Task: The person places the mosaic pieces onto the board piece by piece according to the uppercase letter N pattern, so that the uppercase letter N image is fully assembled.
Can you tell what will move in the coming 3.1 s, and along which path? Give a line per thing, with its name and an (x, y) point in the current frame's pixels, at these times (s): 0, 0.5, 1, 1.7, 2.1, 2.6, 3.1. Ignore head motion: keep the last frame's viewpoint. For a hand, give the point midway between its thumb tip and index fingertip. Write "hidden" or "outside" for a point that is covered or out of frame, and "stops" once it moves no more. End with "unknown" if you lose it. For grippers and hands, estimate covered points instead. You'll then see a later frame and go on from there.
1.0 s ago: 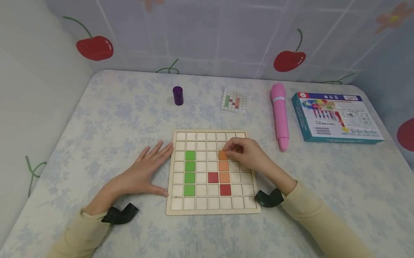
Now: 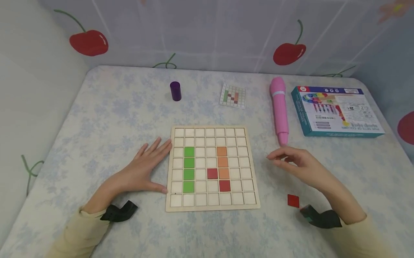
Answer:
red square mosaic tile: (293, 201) (293, 200) (289, 194) (239, 160) (205, 155) (201, 161) (201, 164)
right hand: (272, 160) (291, 196) (289, 197) (244, 158) (211, 153) (206, 158) (205, 160)

